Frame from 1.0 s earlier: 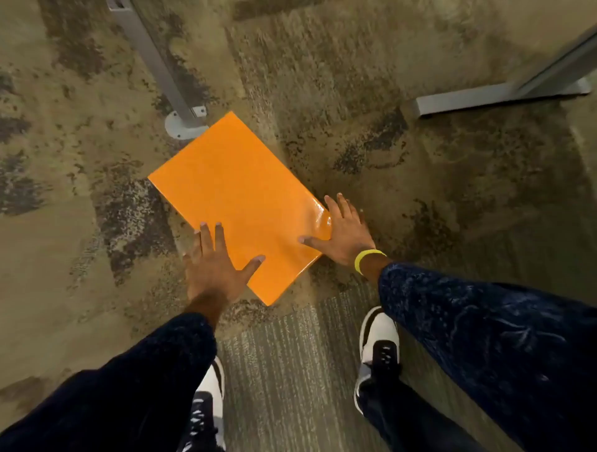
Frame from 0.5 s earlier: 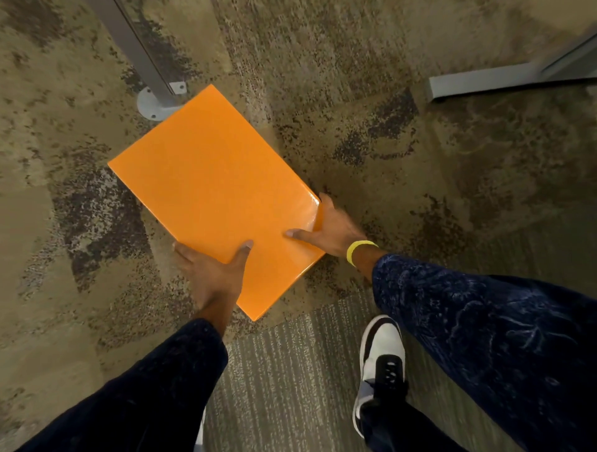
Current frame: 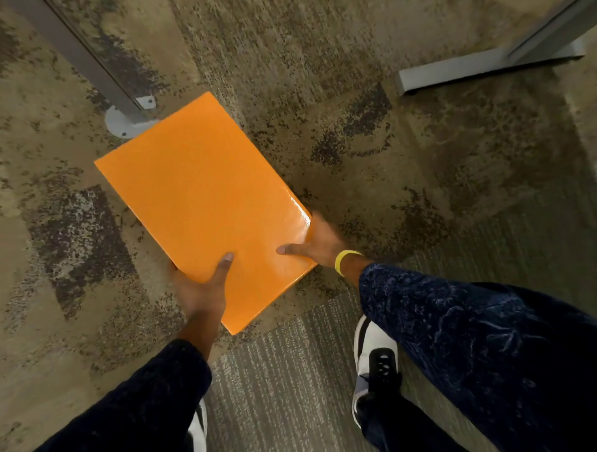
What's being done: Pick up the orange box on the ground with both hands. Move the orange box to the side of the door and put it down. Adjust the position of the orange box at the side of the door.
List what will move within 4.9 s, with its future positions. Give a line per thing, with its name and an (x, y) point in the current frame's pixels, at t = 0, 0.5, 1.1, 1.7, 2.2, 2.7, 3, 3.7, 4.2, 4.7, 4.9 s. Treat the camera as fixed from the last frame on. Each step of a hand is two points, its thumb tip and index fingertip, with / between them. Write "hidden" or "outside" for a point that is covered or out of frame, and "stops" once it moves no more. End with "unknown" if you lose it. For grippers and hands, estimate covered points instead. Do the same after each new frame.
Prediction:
orange box: (211, 208) (289, 177) (424, 156) (450, 154) (446, 146) (458, 136) (457, 140) (452, 146) (449, 146) (460, 139) (474, 123)
left hand: (231, 255)/(183, 254) (282, 222)/(224, 192) (395, 191)/(355, 150) (409, 163)/(401, 129) (397, 157)/(395, 122) (404, 183)/(422, 132) (403, 193)/(422, 145) (409, 173)/(393, 117) (401, 171)/(390, 122) (411, 153)/(408, 107) (428, 130)/(427, 86)
right hand: (278, 251)/(304, 219) (335, 248)/(382, 226) (427, 237)/(453, 227) (430, 210)/(443, 225) (422, 201)/(436, 221) (412, 190)/(459, 180) (407, 200)/(447, 191) (422, 187)/(475, 199) (420, 196)/(451, 214) (428, 183)/(455, 199) (438, 167)/(465, 186)

